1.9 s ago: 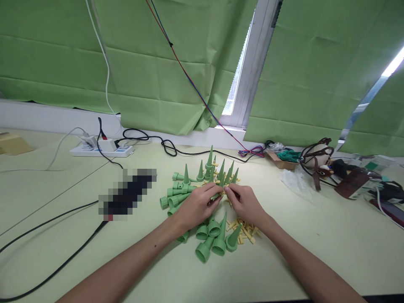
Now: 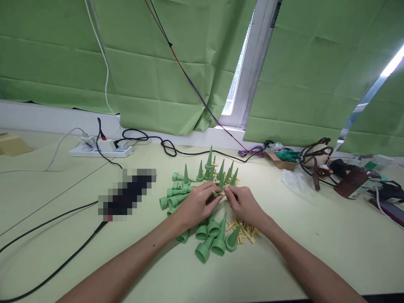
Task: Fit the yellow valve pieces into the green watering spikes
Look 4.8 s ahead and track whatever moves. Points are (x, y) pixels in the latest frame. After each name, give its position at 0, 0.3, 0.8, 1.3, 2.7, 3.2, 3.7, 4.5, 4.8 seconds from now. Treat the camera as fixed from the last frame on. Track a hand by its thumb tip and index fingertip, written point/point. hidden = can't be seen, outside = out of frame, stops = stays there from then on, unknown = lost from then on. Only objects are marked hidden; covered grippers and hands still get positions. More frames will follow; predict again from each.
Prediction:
green watering spike: (213, 225) (213, 225) (213, 225) (213, 225) (214, 220) (215, 198) (213, 198) (222, 206) (219, 194)
left hand: (221, 196)/(223, 196) (218, 195)/(222, 190) (218, 200)/(225, 189) (216, 189)/(220, 185) (228, 219)/(212, 223) (219, 185)/(210, 200) (213, 176)/(213, 191) (229, 197)/(216, 201) (225, 190)/(213, 189)
right hand: (225, 188)/(233, 201) (227, 184)/(237, 198) (222, 193)/(220, 196) (226, 185)/(230, 194) (227, 186)/(225, 188) (225, 191)/(221, 197) (219, 201)/(215, 199) (228, 194)/(223, 194) (229, 188)/(230, 180)

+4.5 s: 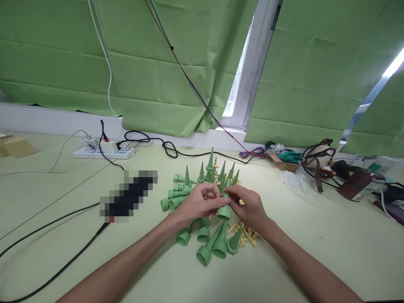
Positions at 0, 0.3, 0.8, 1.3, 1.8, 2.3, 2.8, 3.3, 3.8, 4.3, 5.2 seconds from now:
green watering spike: (224, 208) (221, 196) (216, 190) (216, 191) (215, 191) (216, 192) (218, 192) (218, 193) (217, 194) (219, 200) (218, 195)
green watering spike: (204, 230) (204, 230) (204, 230) (204, 230) (204, 230) (204, 230) (204, 230) (201, 235) stops
left hand: (231, 199)/(218, 203) (226, 192)/(215, 190) (221, 193)/(215, 195) (219, 196)/(211, 201) (219, 193)/(211, 198) (217, 193)/(211, 198) (214, 192)/(208, 198) (216, 194)/(209, 200) (217, 191)/(211, 192) (225, 200)/(223, 200) (217, 194)/(221, 197)
right hand: (230, 195)/(224, 196) (231, 190)/(232, 182) (230, 197)/(230, 199) (229, 201)/(231, 201) (230, 201)/(233, 201) (231, 198)/(235, 200) (230, 198)/(235, 199) (231, 197)/(235, 199) (228, 197)/(230, 200) (228, 189)/(227, 194) (225, 192)/(224, 197)

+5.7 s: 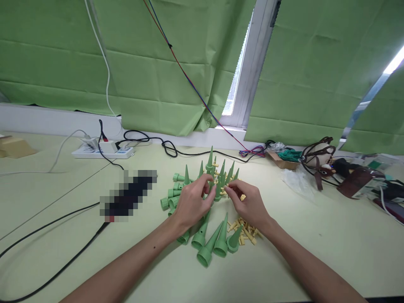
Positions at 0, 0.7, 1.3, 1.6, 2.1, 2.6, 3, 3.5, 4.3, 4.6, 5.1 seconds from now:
green watering spike: hidden (212, 194) (211, 196) (211, 193) (212, 192) (213, 193) (214, 194) (216, 194) (219, 197) (221, 194) (226, 191)
yellow valve piece: (224, 189) (224, 190) (224, 189) (223, 190) (223, 192) (221, 192) (221, 191) (223, 192) (225, 192) (228, 188) (232, 188)
left hand: (214, 188)/(214, 184) (213, 197)/(208, 201) (213, 199)/(208, 203) (216, 194)/(210, 201) (220, 182)/(205, 197) (221, 185)/(206, 199) (221, 186)/(205, 199) (223, 190)/(215, 200) (223, 202)/(227, 197) (220, 201)/(229, 190) (221, 186)/(218, 204)
right hand: (227, 188)/(227, 193) (227, 189)/(227, 194) (226, 189)/(226, 195) (226, 188)/(226, 194) (225, 191)/(224, 197) (224, 194)/(223, 200) (224, 194)/(223, 200) (225, 192)/(224, 199) (227, 188)/(230, 197) (230, 186)/(230, 194) (236, 186)/(234, 190)

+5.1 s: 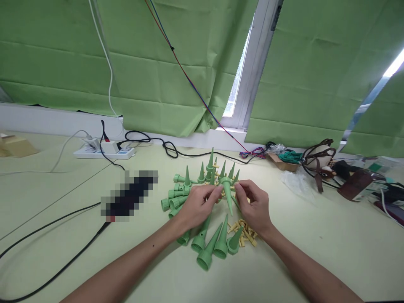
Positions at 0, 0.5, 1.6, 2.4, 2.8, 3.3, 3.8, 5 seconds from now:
left hand: (222, 187)/(219, 205) (227, 194)/(217, 204) (217, 198)/(226, 193) (220, 186)/(212, 201) (225, 193)/(217, 199) (222, 195)/(225, 193) (218, 198)/(226, 196) (225, 190)/(214, 204)
right hand: (237, 187)/(235, 191) (235, 189)/(233, 194) (231, 189)/(231, 199) (232, 189)/(228, 194) (232, 190)/(229, 196) (229, 191)/(227, 198) (227, 190)/(225, 196) (233, 189)/(230, 193)

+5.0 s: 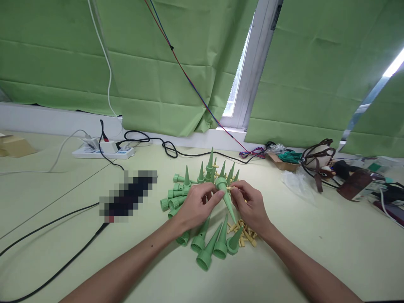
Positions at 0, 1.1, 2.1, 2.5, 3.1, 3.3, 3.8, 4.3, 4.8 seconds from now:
left hand: (224, 190)/(213, 204) (225, 199)/(223, 198) (215, 189)/(216, 185) (216, 184)/(210, 202) (222, 191)/(211, 202) (223, 193)/(213, 202) (226, 200)/(217, 206) (225, 201)/(227, 200) (224, 197)/(226, 188)
right hand: (233, 189)/(230, 193) (233, 187)/(234, 202) (231, 189)/(234, 204) (228, 191)/(228, 201) (229, 190)/(232, 205) (229, 189)/(234, 205) stops

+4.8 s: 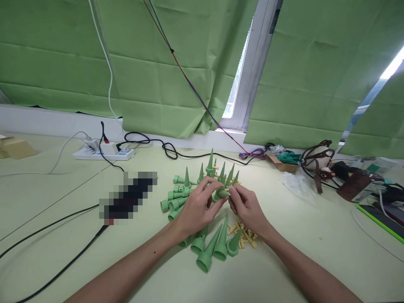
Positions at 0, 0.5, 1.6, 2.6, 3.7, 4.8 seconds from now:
green watering spike: (222, 194) (228, 188) (225, 198) (223, 193) (226, 202) (223, 192)
left hand: (224, 199)/(226, 190) (221, 190)/(218, 190) (223, 191)/(213, 204) (227, 201)/(221, 196) (214, 203)/(225, 201) (223, 192)/(215, 202)

